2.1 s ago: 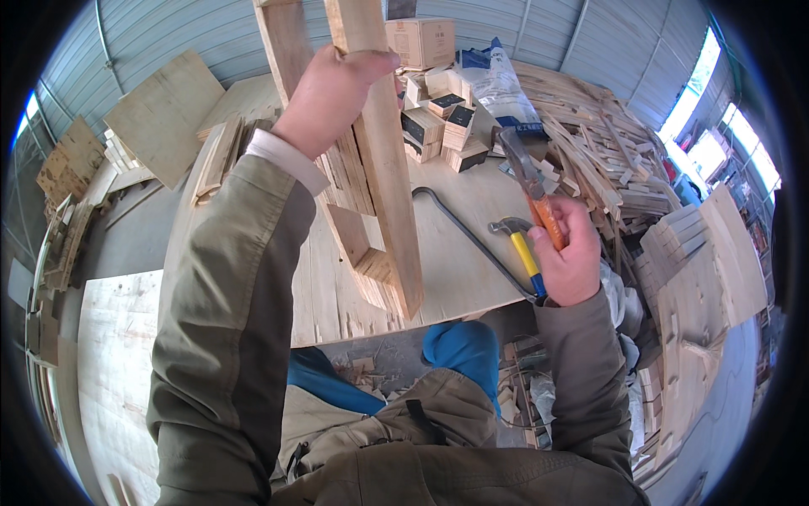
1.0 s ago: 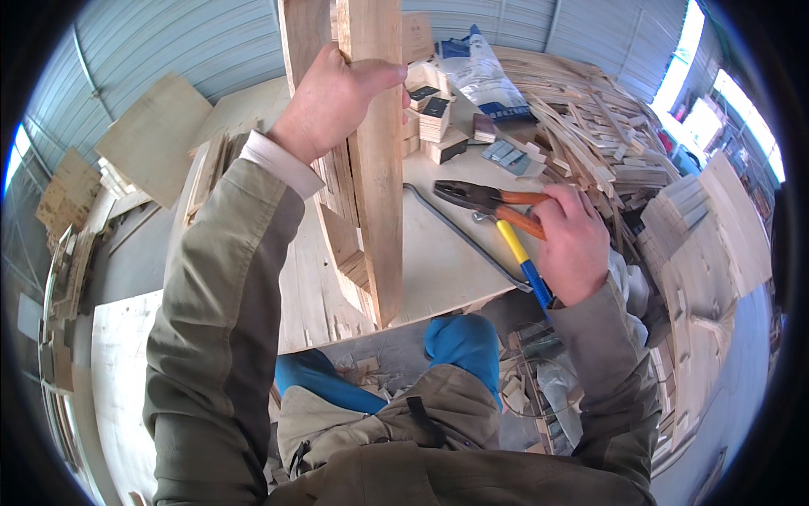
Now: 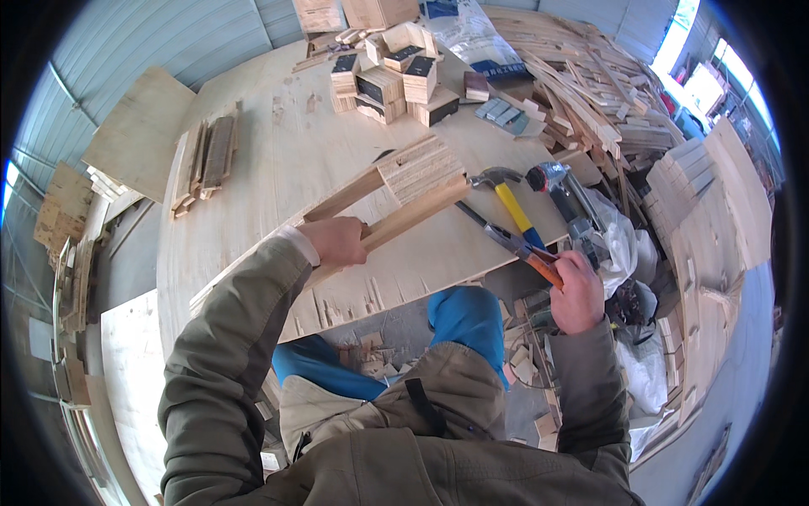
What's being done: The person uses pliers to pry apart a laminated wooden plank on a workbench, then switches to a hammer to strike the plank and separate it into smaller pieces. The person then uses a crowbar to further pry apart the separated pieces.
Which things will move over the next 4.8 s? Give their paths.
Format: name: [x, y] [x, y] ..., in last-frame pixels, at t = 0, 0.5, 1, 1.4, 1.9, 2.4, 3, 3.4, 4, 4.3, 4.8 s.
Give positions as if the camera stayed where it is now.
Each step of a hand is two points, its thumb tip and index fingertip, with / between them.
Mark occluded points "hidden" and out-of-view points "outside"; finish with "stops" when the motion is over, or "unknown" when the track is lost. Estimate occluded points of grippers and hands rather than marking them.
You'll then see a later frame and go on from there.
wooden plank with three laminated blocks: [331, 253] [325, 280] [306, 285] [308, 284] [317, 275] [321, 249] [324, 247] [319, 245] [296, 248] [294, 238] [289, 241]
thin flat wooden slat: [310, 215] [321, 244] [296, 254] [294, 252] [317, 259] [342, 266] [344, 264] [342, 262] [314, 277] [316, 269] [311, 274]
orange-handled pliers: [528, 254] [505, 252] [468, 250] [419, 251] [435, 183] [455, 149] [416, 151] stops
yellow and blue claw hammer: [518, 213] [518, 213] [518, 213] [518, 213] [518, 213] [518, 213] [517, 209] [517, 206] [521, 205] [529, 176] [481, 202]
left hand: [360, 258]/[358, 252] [360, 282]/[362, 263] [277, 320]/[259, 301] [284, 316]/[272, 313] [257, 290]/[249, 293] [279, 294]/[263, 255] [277, 293]/[260, 256] [279, 287]/[261, 254] [282, 279]/[263, 251] [282, 262]/[263, 240] [283, 258]/[263, 243]
right hand: [559, 281]/[558, 270] [538, 284]/[536, 273] [520, 273]/[513, 264] [492, 265]/[485, 258] [488, 213]/[488, 208] [475, 173]/[485, 173] [456, 174]/[463, 163] [530, 229]/[540, 210] [539, 239]/[544, 225] [552, 221]/[556, 199] [463, 245]/[483, 219]

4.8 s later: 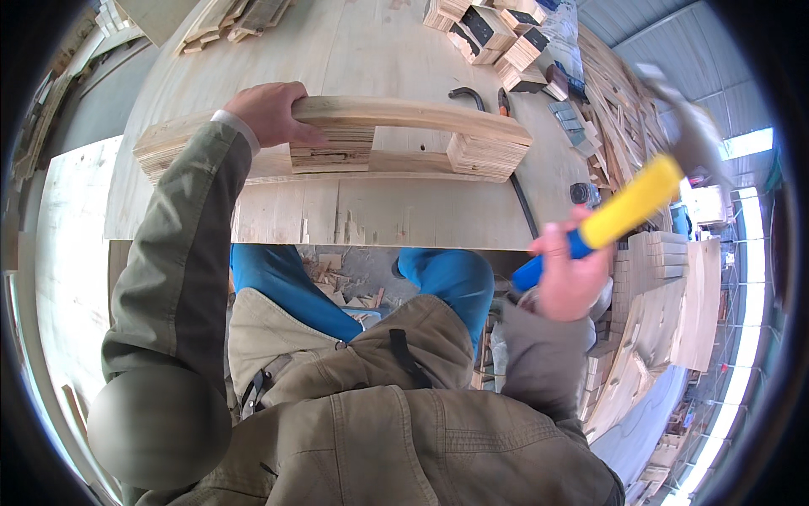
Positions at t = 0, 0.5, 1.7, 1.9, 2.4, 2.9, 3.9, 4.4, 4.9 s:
yellow and blue claw hammer: [622, 213] [490, 213] [626, 231] [653, 272] [468, 237] [558, 219] [639, 255] [456, 239] [676, 263]
right hand: [553, 227]/[574, 213] [477, 265]/[484, 256] [594, 281]/[566, 247] [595, 310]/[568, 259] [467, 269]/[458, 279] [542, 266]/[516, 254] [609, 296]/[575, 256] [445, 273]/[442, 282] [664, 298]/[633, 244]

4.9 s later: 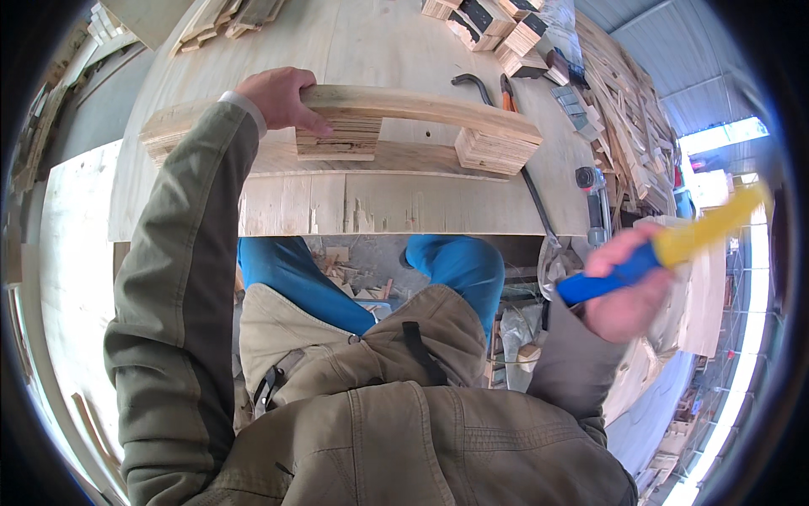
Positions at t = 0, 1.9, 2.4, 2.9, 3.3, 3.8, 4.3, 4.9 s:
wooden plank with three laminated blocks: [341, 111] [337, 108] [341, 108] [343, 81] [337, 73] [288, 11] outside [244, 129]
yellow and blue claw hammer: [689, 238] [462, 230] [460, 227] [433, 216] [462, 219] [482, 238] stops
left hand: [320, 131]/[304, 101] [336, 125]/[319, 97] [316, 132]/[310, 92] [305, 107]/[306, 57] [290, 112]/[284, 55] [273, 39]/[259, 25] [197, 22]/[217, 31] [242, 133]/[264, 127]
right hand: [676, 276]/[643, 223] [452, 278]/[449, 273] [449, 270]/[447, 274] [429, 261]/[435, 269] [454, 259]/[455, 269] [462, 276]/[465, 279] [459, 282]/[465, 280] [462, 285]/[468, 282]

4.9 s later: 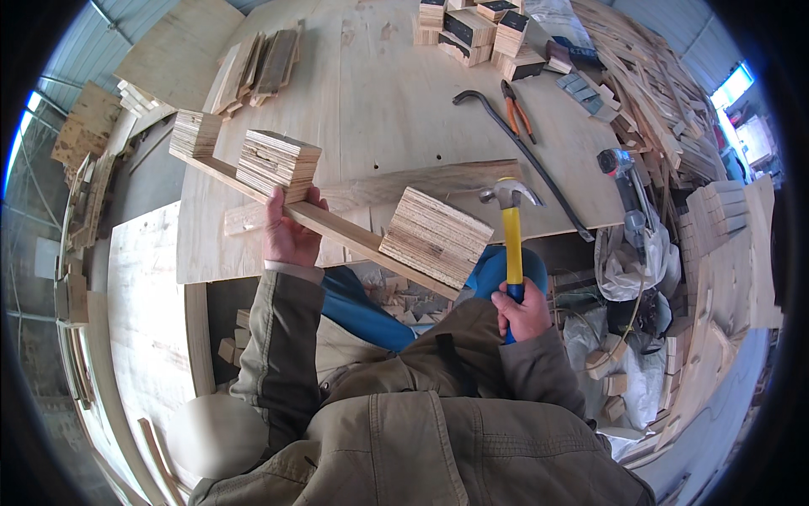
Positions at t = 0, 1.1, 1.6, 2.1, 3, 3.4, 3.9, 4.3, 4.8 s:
wooden plank with three laminated blocks: [278, 183] [263, 270] [269, 273] [276, 267] [292, 241] stops
thin flat wooden slat: [373, 191] [373, 191] [373, 191] [373, 191] [373, 191] [373, 191] [367, 166] [365, 164] [342, 142]
yellow and blue claw hammer: [512, 248] [467, 251] [474, 203] [488, 204] [509, 207] [523, 212] [515, 222] stops
left hand: [273, 187]/[293, 180] [257, 278]/[275, 263] [263, 279]/[283, 271] [274, 269]/[290, 269] [283, 221]/[285, 215] [285, 194]/[279, 171] [272, 201]/[272, 178] [272, 209]/[270, 186] [245, 177]/[247, 149]
right hand: [494, 294]/[502, 291] [470, 283]/[462, 290] [480, 214]/[468, 227] [517, 245]/[511, 219] [559, 271]/[555, 237] [574, 275]/[581, 245] [549, 284]/[555, 262] [541, 284]/[550, 264] [538, 284]/[546, 264]

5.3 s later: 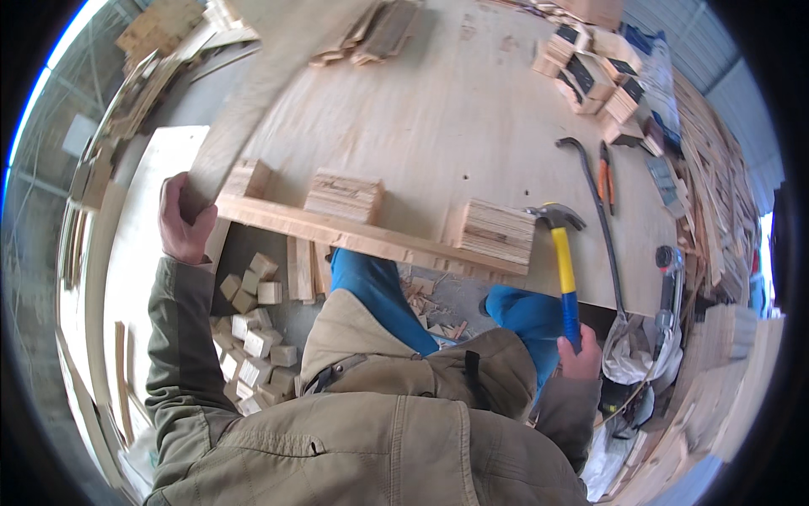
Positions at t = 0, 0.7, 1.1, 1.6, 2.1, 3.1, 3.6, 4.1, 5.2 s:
wooden plank with three laminated blocks: [344, 215] [344, 215] [344, 215] [344, 215] [344, 215] [336, 211] [336, 215] [380, 211] [440, 206]
thin flat wooden slat: [259, 82] [235, 280] [276, 272] [307, 261] stops
yellow and blue claw hammer: [565, 269] [568, 271] [569, 271] [570, 272] [565, 271] [596, 272] [644, 237] stops
left hand: [207, 207]/[190, 176] [265, 335]/[256, 340] [294, 326]/[279, 329] [307, 303]/[294, 303] [316, 321]/[306, 312] [311, 228]/[297, 178] [314, 231]/[298, 180] [357, 230]/[345, 176] [418, 227]/[414, 176]
right hand: [562, 340]/[574, 327] [567, 341]/[578, 325] [571, 344]/[583, 328] [571, 346]/[585, 329] [559, 345]/[572, 329] [572, 343]/[587, 337] [634, 287]/[644, 284] [610, 306]/[629, 296] [609, 307]/[617, 299]

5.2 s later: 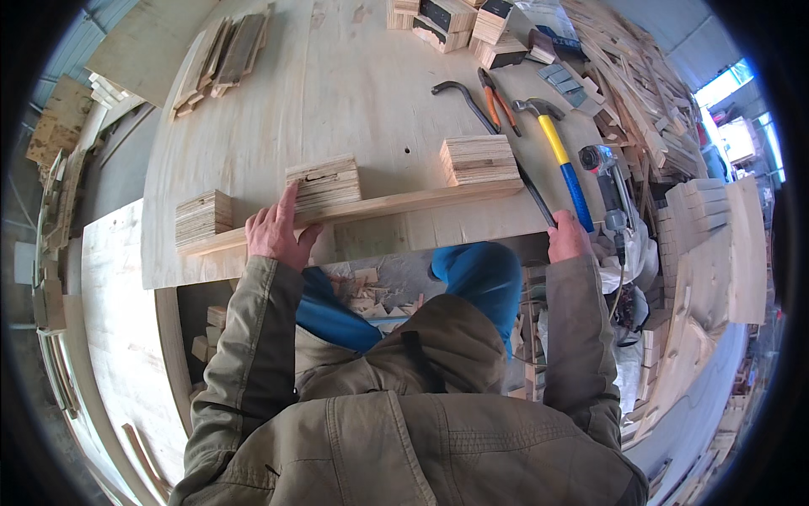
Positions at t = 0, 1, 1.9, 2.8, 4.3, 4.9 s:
wooden plank with three laminated blocks: [326, 200] [330, 196] [341, 201] [345, 200] [332, 208] [355, 201]
black metal crowbar: [512, 152] [619, 124] [581, 152] [396, 56] [304, 112] [270, 205]
left hand: [315, 227]/[290, 182] [316, 229]/[292, 181] [309, 228]/[304, 187] [307, 230]/[306, 187] [305, 228]/[307, 189] [317, 226]/[312, 184]
right hand: [550, 230]/[556, 218] [602, 227]/[593, 233] [676, 117]/[614, 96] outside/[355, 31] [222, 32]/[226, 61] [259, 173]/[282, 192]

